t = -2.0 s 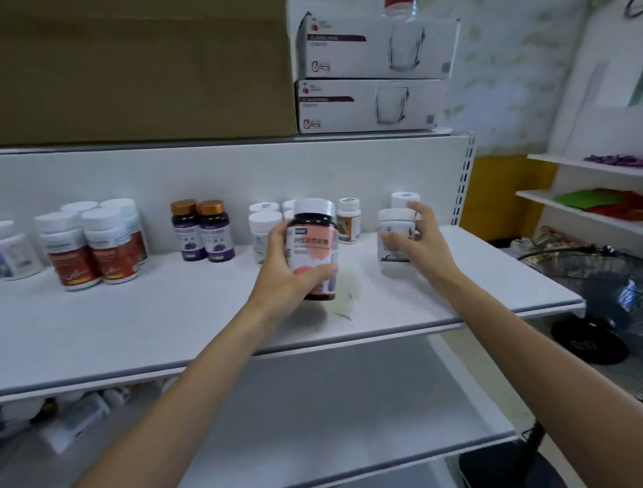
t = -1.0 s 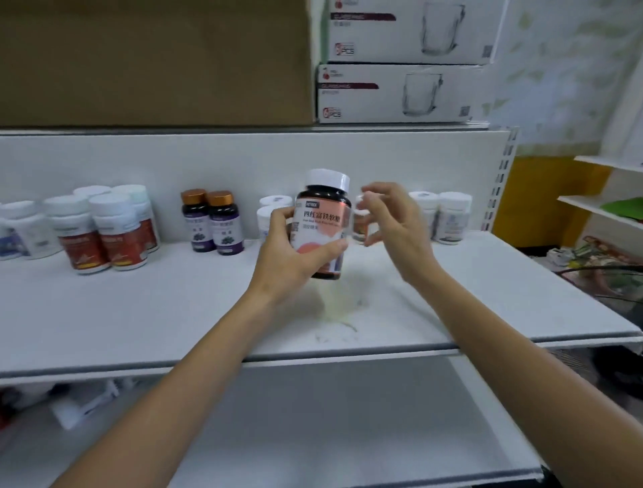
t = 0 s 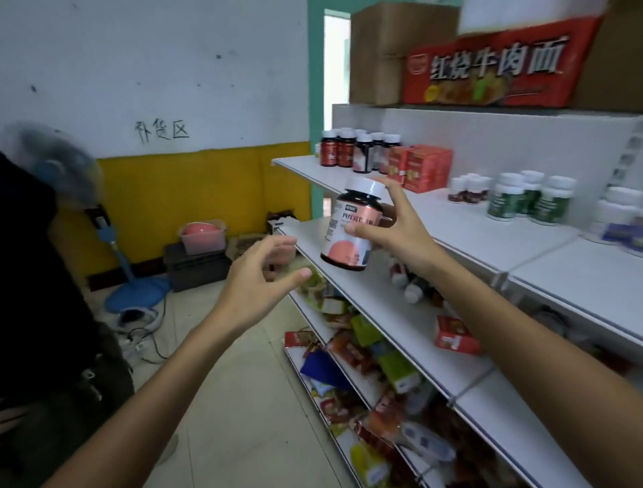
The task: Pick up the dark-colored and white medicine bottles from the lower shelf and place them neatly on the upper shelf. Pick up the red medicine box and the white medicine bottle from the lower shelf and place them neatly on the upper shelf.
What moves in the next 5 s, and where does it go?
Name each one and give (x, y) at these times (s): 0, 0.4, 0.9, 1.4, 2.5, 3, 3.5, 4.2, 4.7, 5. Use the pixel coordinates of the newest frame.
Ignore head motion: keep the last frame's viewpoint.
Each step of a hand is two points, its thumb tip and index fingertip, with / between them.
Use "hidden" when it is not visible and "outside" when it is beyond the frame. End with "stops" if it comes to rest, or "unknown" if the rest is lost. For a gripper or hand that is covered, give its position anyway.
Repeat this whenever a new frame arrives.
dark bottle with pink label: (354, 224) (323, 176) (340, 160) (373, 159) stops
white bottle with red label: hidden (396, 269) (396, 269) (396, 269) (396, 269) (396, 269) (396, 269) (392, 290) (361, 269) (337, 226)
red medicine box: (458, 336) (458, 336) (458, 336) (458, 336) (458, 336) (458, 336) (458, 336) (442, 332) (387, 291) (352, 238)
left hand: (310, 270)/(302, 240) (291, 217)/(292, 205) (314, 173)/(317, 172) (329, 173)/(340, 174) (333, 193)/(339, 189) (355, 262)/(365, 258) (388, 278)/(396, 276) (386, 292)/(395, 274) (360, 261)/(371, 250) (339, 226)/(338, 214)
right hand: (346, 227)/(363, 183) (315, 175)/(329, 143) (331, 160)/(342, 135) (362, 162)/(377, 138) (376, 180)/(386, 170) (375, 241)/(378, 231) (450, 319)/(476, 336) (430, 312)/(463, 320) (373, 280)/(400, 278) (338, 227)/(361, 221)

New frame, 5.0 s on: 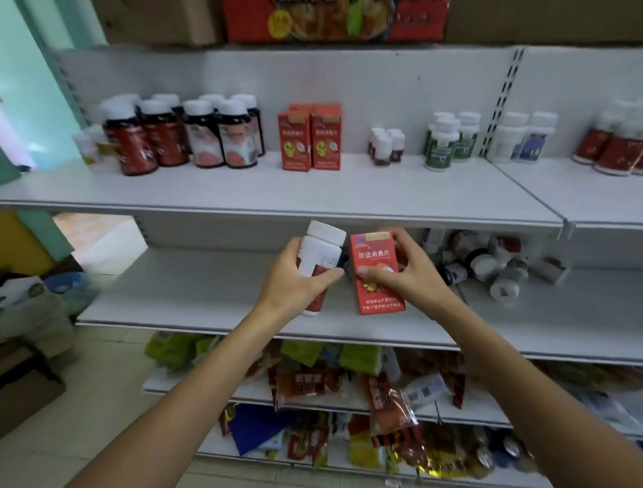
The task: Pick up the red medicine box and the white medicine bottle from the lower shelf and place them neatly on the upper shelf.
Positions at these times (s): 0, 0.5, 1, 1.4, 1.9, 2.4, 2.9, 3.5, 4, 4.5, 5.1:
white bottle with red label: (318, 267) (236, 220) (194, 181) (178, 177) (260, 176) (617, 251) outside outside outside (618, 156) (615, 153)
red medicine box: (377, 273) (313, 165) (292, 152) (297, 151) stops
left hand: (341, 267)/(323, 250) (255, 214)/(240, 202) (188, 167)/(185, 168) (165, 157)/(183, 166) (258, 177)/(258, 156) (624, 231)/(630, 246) outside outside outside outside outside
right hand: (356, 270)/(371, 242) (292, 163)/(323, 123) (274, 159)/(297, 117) (275, 159)/(310, 116) (322, 153)/(325, 141) (627, 230)/outside outside outside outside outside outside

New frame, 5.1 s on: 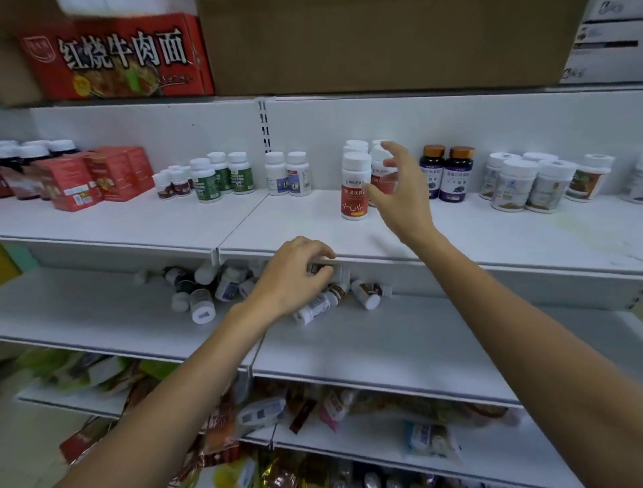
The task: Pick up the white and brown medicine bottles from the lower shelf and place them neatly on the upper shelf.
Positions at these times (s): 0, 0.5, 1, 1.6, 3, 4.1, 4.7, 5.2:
wide white medicine bottle: (314, 308) (314, 308) (314, 308) (322, 306) outside (26, 213) (99, 185) (127, 174)
small white bottle with brown label: (383, 290) (383, 290) (383, 290) (378, 289) (66, 371) (119, 186) (170, 186) (172, 186)
left hand: (327, 265)/(333, 255) (323, 365)/(332, 353) (320, 328)/(324, 317) (327, 318)/(313, 297) outside (55, 220)/(30, 191) (109, 197)/(106, 175) (134, 190)/(133, 167)
right hand: (366, 183)/(381, 144) (382, 326)/(379, 312) (389, 317)/(387, 310) (381, 292)/(383, 281) (104, 344)/(65, 327) (120, 191)/(123, 173) (169, 198)/(180, 179) (132, 153)/(136, 158)

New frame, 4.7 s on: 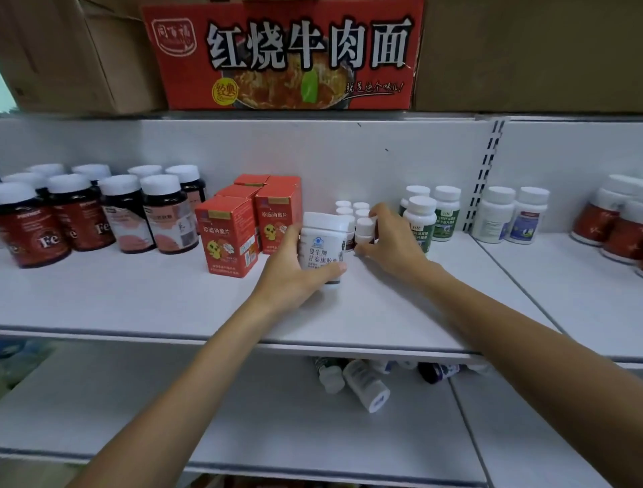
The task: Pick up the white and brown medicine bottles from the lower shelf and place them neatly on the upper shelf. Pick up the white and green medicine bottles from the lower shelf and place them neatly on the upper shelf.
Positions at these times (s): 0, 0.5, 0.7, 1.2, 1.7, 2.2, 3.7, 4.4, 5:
wide white medicine bottle: (323, 246) (391, 232) (500, 253) outside outside outside outside stops
left hand: (347, 265)/(324, 228) (413, 258)/(392, 220) (518, 285)/(491, 244) outside outside outside outside outside outside
right hand: (357, 250)/(369, 222) (415, 202)/(399, 207) (491, 261)/(509, 218) outside unknown

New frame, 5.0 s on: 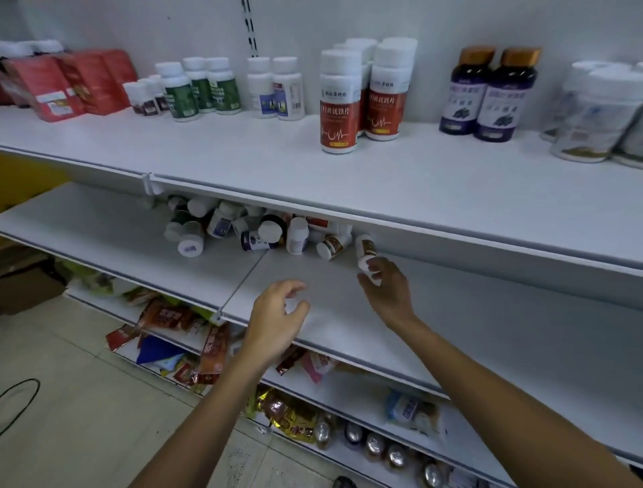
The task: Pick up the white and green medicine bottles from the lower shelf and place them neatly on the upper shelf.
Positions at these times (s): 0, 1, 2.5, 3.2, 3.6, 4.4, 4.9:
white bottle with orange-green label: (367, 254) (364, 271) outside outside outside outside outside
white bottle with orange-green label: (333, 246) (334, 272) outside outside outside outside outside
left hand: (304, 299)/(308, 284) (341, 282)/(325, 277) outside outside outside outside outside
right hand: (360, 272)/(365, 263) (350, 276)/(371, 269) outside outside outside outside outside

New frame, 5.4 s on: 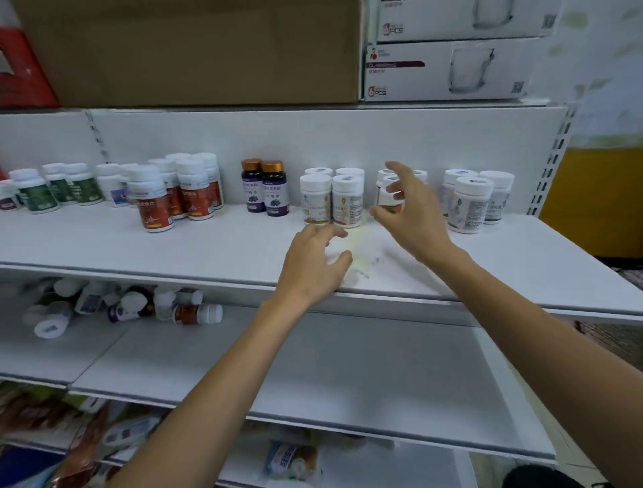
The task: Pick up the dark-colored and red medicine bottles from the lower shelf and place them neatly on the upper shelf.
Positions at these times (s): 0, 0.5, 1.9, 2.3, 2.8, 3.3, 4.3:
dark bottle with pink label: (136, 300) (136, 300) (144, 285) (83, 301) outside outside (20, 243)
white bottle with red label: (197, 314) (197, 314) (198, 314) (166, 316) (22, 356) outside (146, 227)
left hand: (347, 250)/(348, 232) (10, 360)/(21, 336) (152, 291)/(122, 293) (90, 298)/(76, 296) outside outside outside/(40, 221)
right hand: (370, 205)/(386, 162) (93, 319)/(96, 280) (199, 325)/(208, 304) (154, 315)/(167, 288) (15, 332)/outside outside (131, 223)/(139, 181)

